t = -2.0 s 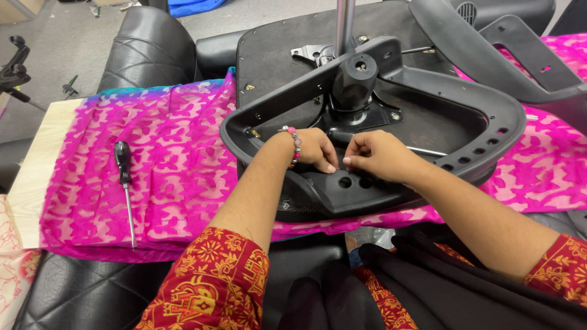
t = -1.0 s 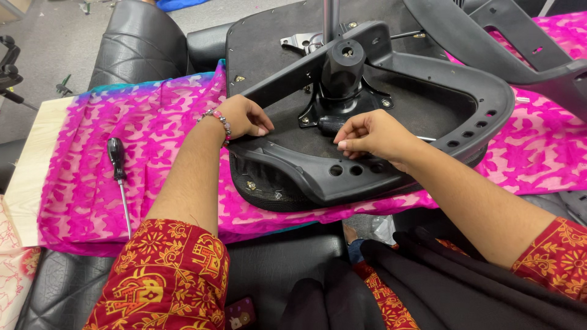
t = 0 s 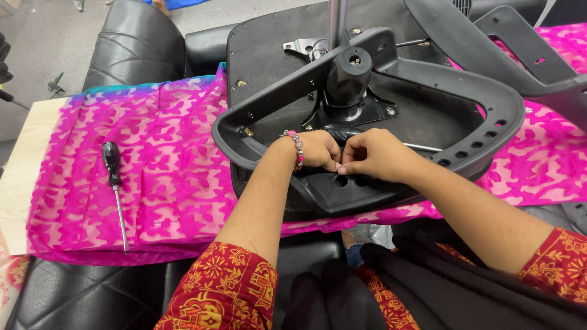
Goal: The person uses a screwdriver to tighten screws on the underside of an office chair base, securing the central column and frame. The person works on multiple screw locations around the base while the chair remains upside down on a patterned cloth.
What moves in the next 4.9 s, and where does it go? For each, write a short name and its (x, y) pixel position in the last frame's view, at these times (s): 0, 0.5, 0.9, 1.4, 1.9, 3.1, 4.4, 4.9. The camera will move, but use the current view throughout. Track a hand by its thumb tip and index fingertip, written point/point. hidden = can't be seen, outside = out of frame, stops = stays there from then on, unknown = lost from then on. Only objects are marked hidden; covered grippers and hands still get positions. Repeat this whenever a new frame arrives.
large black-handled screwdriver: (367, 140) (367, 140) (367, 140) (367, 140) (367, 140) (373, 141) (401, 80) (392, 91)
left hand: (336, 172)/(335, 171) (335, 172)/(336, 172) (337, 172)/(335, 172) (336, 172)/(336, 172) (340, 174)/(338, 173) (346, 174)/(342, 172) stops
right hand: (343, 174)/(351, 166) (343, 173)/(353, 168) (342, 172)/(354, 167) (345, 169)/(351, 165) (343, 170)/(355, 167) (374, 152)/(378, 131) (378, 112)/(382, 92) (371, 123)/(375, 101)

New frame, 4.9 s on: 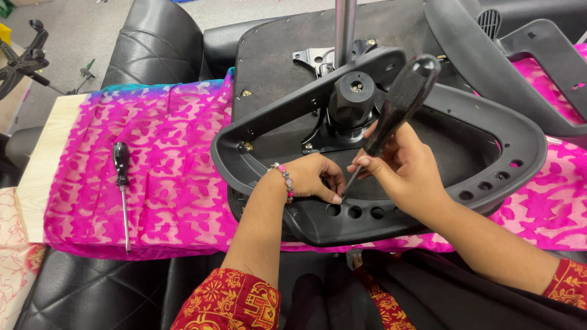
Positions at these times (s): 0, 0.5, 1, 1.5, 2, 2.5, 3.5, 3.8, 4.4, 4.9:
large black-handled screwdriver: (387, 126) (379, 136) (382, 141) (382, 150) (383, 148) (384, 151) (390, 144) (388, 149) (369, 155) (381, 144)
right hand: (362, 158)/(368, 135) (358, 167)/(364, 141) (365, 170)/(373, 143) (363, 178)/(369, 151) (363, 177)/(371, 152) (366, 177)/(371, 151) (367, 172)/(378, 149) (367, 175)/(377, 149) (358, 183)/(363, 160) (359, 178)/(373, 149)

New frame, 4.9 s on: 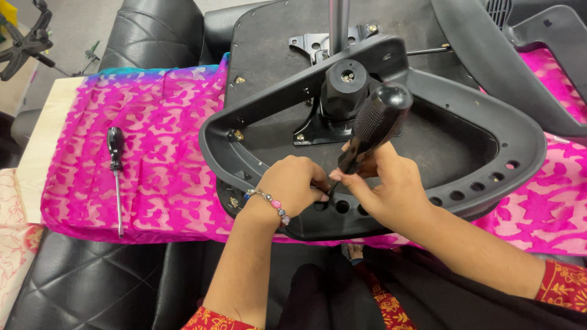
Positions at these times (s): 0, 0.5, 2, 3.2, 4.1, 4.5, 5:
large black-handled screwdriver: (364, 140) (369, 142) (357, 164) (350, 145) stops
right hand: (337, 176)/(353, 146) (340, 173)/(357, 146) (359, 178)/(358, 156) (321, 202)/(342, 202) (319, 199)/(345, 203) (319, 196)/(339, 198) (321, 185)/(334, 184)

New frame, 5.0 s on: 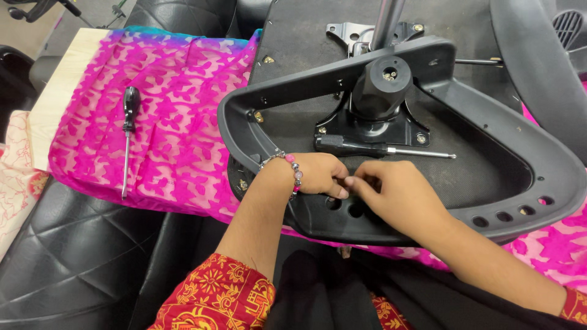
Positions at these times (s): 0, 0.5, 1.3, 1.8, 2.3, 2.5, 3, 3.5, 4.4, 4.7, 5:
large black-handled screwdriver: (380, 149) (380, 149) (390, 157) (399, 117) (421, 119) (396, 125) (391, 131) (391, 145) (366, 159) (368, 155) (355, 147)
left hand: (345, 197)/(339, 194) (345, 196)/(342, 194) (346, 193)/(342, 192) (346, 198)/(352, 192) (344, 198)/(348, 191) (348, 198)/(348, 190) (350, 198)/(345, 191) (343, 189)/(346, 189) (346, 192)/(342, 193) (343, 190)/(341, 190) (343, 186)/(345, 185)
right hand: (346, 185)/(358, 186) (398, 191)/(409, 170) (403, 166)/(409, 160) (407, 149)/(408, 153) (375, 155)/(374, 155) (365, 165)/(362, 158) (360, 172)/(362, 164) (358, 183)/(363, 169) (349, 194)/(351, 184) (347, 193)/(351, 178) (340, 189)/(349, 167)

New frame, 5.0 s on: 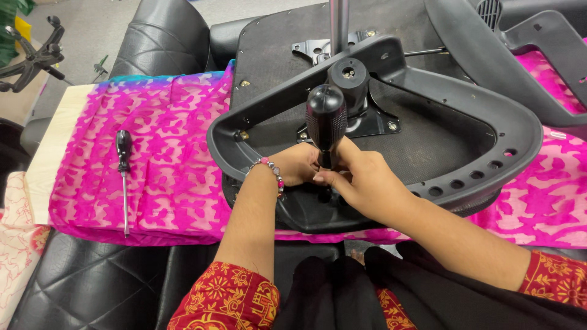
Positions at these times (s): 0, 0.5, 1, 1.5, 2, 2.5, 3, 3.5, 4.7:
large black-handled screwdriver: (327, 138) (323, 147) (324, 148) (324, 145) (325, 130) (318, 126) (316, 132) (322, 121) (307, 154)
left hand: (327, 181)/(329, 180) (329, 180)/(338, 173) (331, 180)/(338, 172) (329, 180)/(335, 172) (323, 190)/(327, 184) (329, 194)/(329, 179) (329, 194)/(339, 170) (330, 195)/(335, 185) (331, 196)/(336, 174)
right hand: (319, 176)/(324, 155) (323, 180)/(319, 159) (326, 179)/(321, 162) (326, 176)/(322, 159) (318, 174)/(330, 156) (315, 167)/(325, 138) (323, 166)/(321, 135) (327, 144)/(318, 133) (293, 168)/(309, 149)

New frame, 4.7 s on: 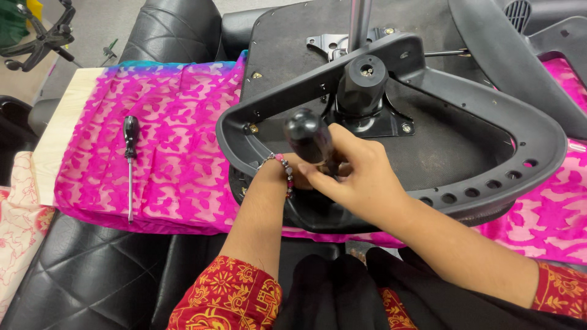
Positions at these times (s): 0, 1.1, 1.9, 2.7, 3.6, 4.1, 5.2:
large black-handled screwdriver: (319, 154) (318, 148) (307, 148) (327, 132) (322, 149) (327, 139) (420, 123)
left hand: (339, 196)/(345, 174) (343, 209)/(345, 184) (340, 204)/(338, 182) (345, 201)/(341, 188) (334, 179)/(334, 156) (340, 203)/(338, 188) (344, 188)/(339, 191)
right hand: (304, 168)/(321, 148) (306, 163)/(326, 155) (310, 172)/(326, 159) (334, 162)/(321, 154) (305, 170)/(309, 150) (330, 170)/(320, 167) (382, 136)/(379, 130)

